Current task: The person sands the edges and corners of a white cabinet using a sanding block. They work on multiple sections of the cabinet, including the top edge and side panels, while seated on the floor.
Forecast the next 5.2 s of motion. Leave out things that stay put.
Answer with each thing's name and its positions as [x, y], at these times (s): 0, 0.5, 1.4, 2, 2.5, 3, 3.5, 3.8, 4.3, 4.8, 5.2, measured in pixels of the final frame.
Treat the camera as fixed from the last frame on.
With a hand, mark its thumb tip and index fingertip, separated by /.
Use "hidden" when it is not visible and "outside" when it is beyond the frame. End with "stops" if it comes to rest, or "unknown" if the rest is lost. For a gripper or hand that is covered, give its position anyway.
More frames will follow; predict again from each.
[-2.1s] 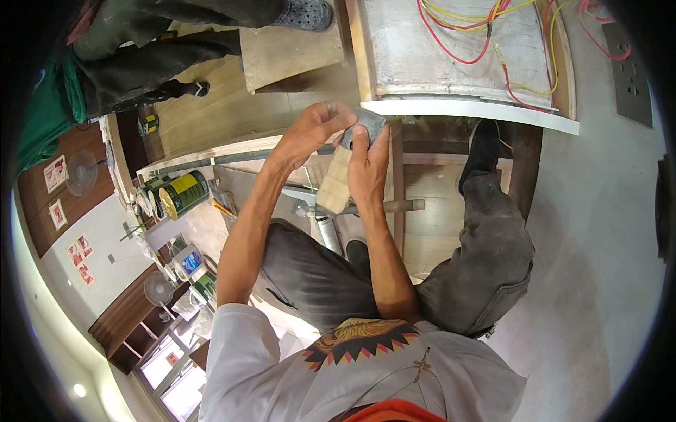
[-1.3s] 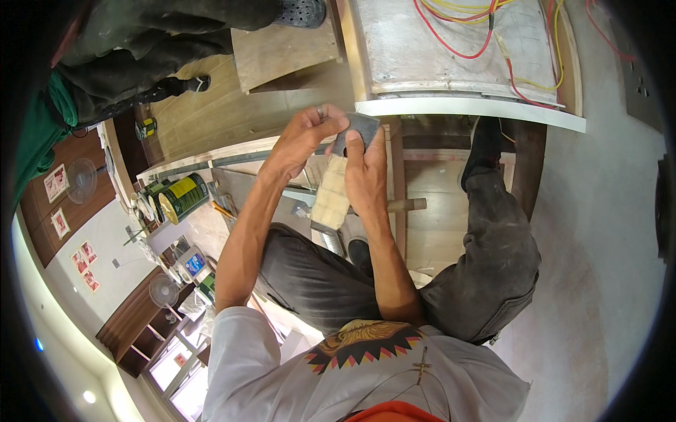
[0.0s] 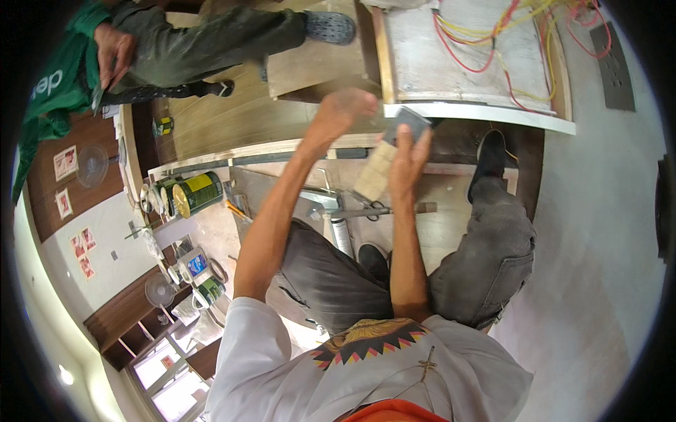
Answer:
wooden sanding block with grey sandpaper: [387, 156] [392, 138] [427, 149] [446, 157] [447, 159] [441, 149] [406, 153] [406, 158] [438, 157] [453, 173] [445, 173]
left hand: [371, 102]/[372, 106] [379, 90]/[374, 94] [399, 87]/[391, 88] [396, 83]/[388, 85] [396, 88]/[391, 82] [384, 81]/[381, 79] [358, 104]/[356, 94] [357, 119]/[359, 108] [378, 115]/[371, 111] [391, 97]/[387, 106] [388, 93]/[391, 96]
right hand: [404, 128]/[404, 122] [415, 105]/[415, 95] [456, 118]/[452, 105] [477, 131]/[476, 114] [477, 131]/[477, 115] [464, 121]/[463, 105] [425, 119]/[425, 104] [425, 125]/[423, 111] [465, 131]/[470, 112] [479, 146]/[476, 138] [468, 143]/[463, 137]

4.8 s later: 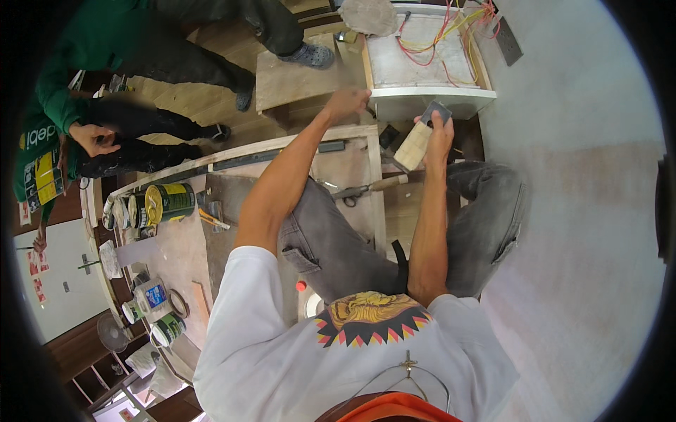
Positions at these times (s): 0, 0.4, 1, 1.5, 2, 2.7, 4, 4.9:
wooden sanding block with grey sandpaper: [420, 137] [414, 140] [369, 137] [107, 48] [448, 58] [378, 143] [355, 148] [330, 139]
left hand: [369, 94]/[364, 104] [366, 93]/[367, 97] [361, 86]/[359, 89] [237, 64]/[259, 63] [346, 110]/[345, 107] [365, 96]/[362, 100] [364, 99]/[360, 102] [324, 128]/[320, 128]
right hand: [435, 112]/[433, 110] [427, 114]/[423, 113] [360, 101]/[353, 95] unknown

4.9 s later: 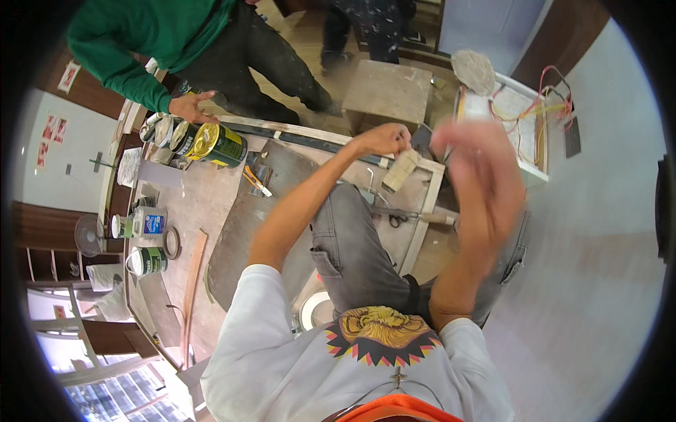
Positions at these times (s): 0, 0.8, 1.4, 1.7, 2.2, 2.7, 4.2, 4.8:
wooden sanding block with grey sandpaper: [408, 158] [401, 169] [405, 149] [402, 151] [427, 175] [424, 174] [414, 134] [421, 120]
left hand: [407, 147]/[403, 146] [407, 159]/[402, 154] [403, 136]/[398, 133] [400, 136]/[396, 138] [425, 147]/[425, 150] [439, 138]/[437, 142] [407, 143]/[422, 124] [419, 124]/[442, 118]
right hand: [452, 160]/[448, 132] [280, 367]/[230, 359] [472, 119]/[468, 107] [440, 144]/[441, 138] [439, 152]/[434, 152] [441, 152]/[434, 155] [434, 134]/[431, 128] [437, 130]/[430, 127]

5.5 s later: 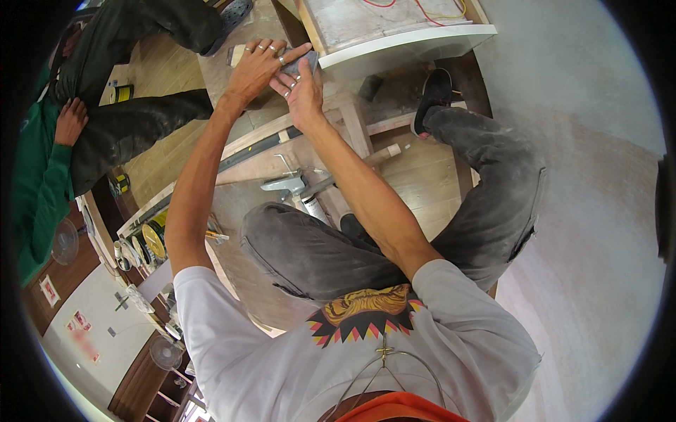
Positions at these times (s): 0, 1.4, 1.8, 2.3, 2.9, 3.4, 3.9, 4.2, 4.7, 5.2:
wooden sanding block with grey sandpaper: [275, 58] [278, 61] [274, 61] [279, 58] [282, 60] [257, 117] [303, 122] [334, 120] [370, 125] [360, 139]
left hand: [274, 66]/[307, 44] [279, 67]/[313, 49] [277, 68]/[310, 50] [282, 66]/[317, 49] [285, 69]/[317, 46] [253, 124]/[263, 89] [313, 137]/[298, 94] [306, 94]/[304, 76] [335, 56]/[330, 61] [329, 55]/[331, 61]
right hand: [306, 58]/[301, 51] [310, 63]/[300, 58] [305, 62]/[301, 54] [312, 62]/[302, 56] [315, 60]/[303, 57] [316, 80]/[324, 58] [308, 100]/[303, 102] [336, 84]/[333, 84] [361, 92]/[362, 91] [346, 104]/[349, 104]

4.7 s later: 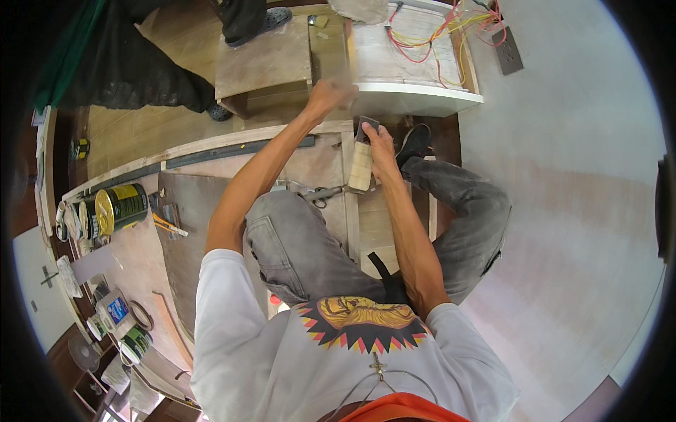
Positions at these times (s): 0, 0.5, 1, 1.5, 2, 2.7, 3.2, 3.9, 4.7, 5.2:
wooden sanding block with grey sandpaper: [362, 156] [353, 165] [362, 163] [377, 172] [379, 177] [365, 169] [414, 185] [415, 194] [428, 215] [410, 223]
wooden-handled chisel: [336, 191] [336, 191] [336, 191] [336, 191] [336, 191] [336, 191] [336, 191] [298, 233] [285, 250] hidden
caulking gun with white tube: [296, 188] [296, 188] [296, 188] [296, 188] [296, 188] [296, 188] [296, 188] [296, 188] [261, 234] [252, 231]
left hand: [356, 88]/[348, 92] [352, 86]/[348, 92] [348, 107]/[365, 91] [328, 169]/[330, 157] [326, 210]/[328, 199] [307, 227]/[308, 217] [302, 236]/[301, 226] [294, 261]/[289, 257] [267, 237]/[247, 235] [318, 213]/[320, 194]
right hand: [364, 125]/[363, 125] [351, 131]/[352, 132] [375, 131]/[361, 135] [392, 142]/[377, 139] [389, 146]/[375, 141] [380, 139]/[366, 138] [427, 154]/[411, 154] [416, 164]/[403, 170] [434, 183]/[421, 187] [416, 191]/[404, 195]

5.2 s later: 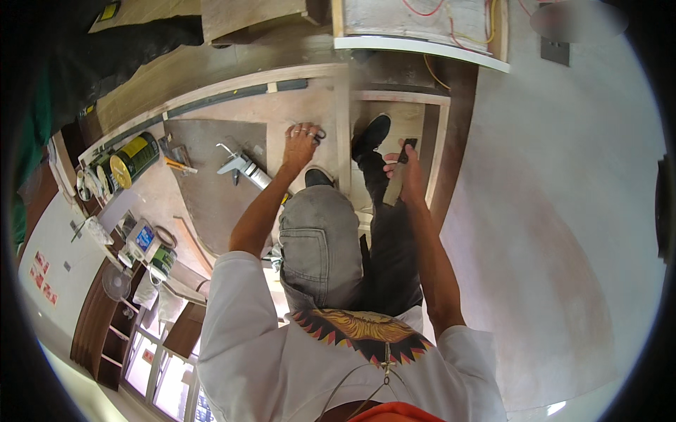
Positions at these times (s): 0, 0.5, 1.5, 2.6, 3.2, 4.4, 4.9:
wooden sanding block with grey sandpaper: [399, 173] [407, 177] [344, 67] [311, 62] [311, 54] [322, 46] [324, 46]
left hand: [316, 145]/[318, 127] [271, 177]/[269, 171] [219, 132]/[219, 124] [362, 33]/[367, 29] [355, 28]/[361, 26] stops
right hand: [410, 143]/[400, 140] [421, 150]/[410, 144] [363, 50]/[366, 43] [344, 50]/[333, 41] [338, 44]/[345, 41] [340, 40]/[350, 40] [343, 40]/[354, 40]

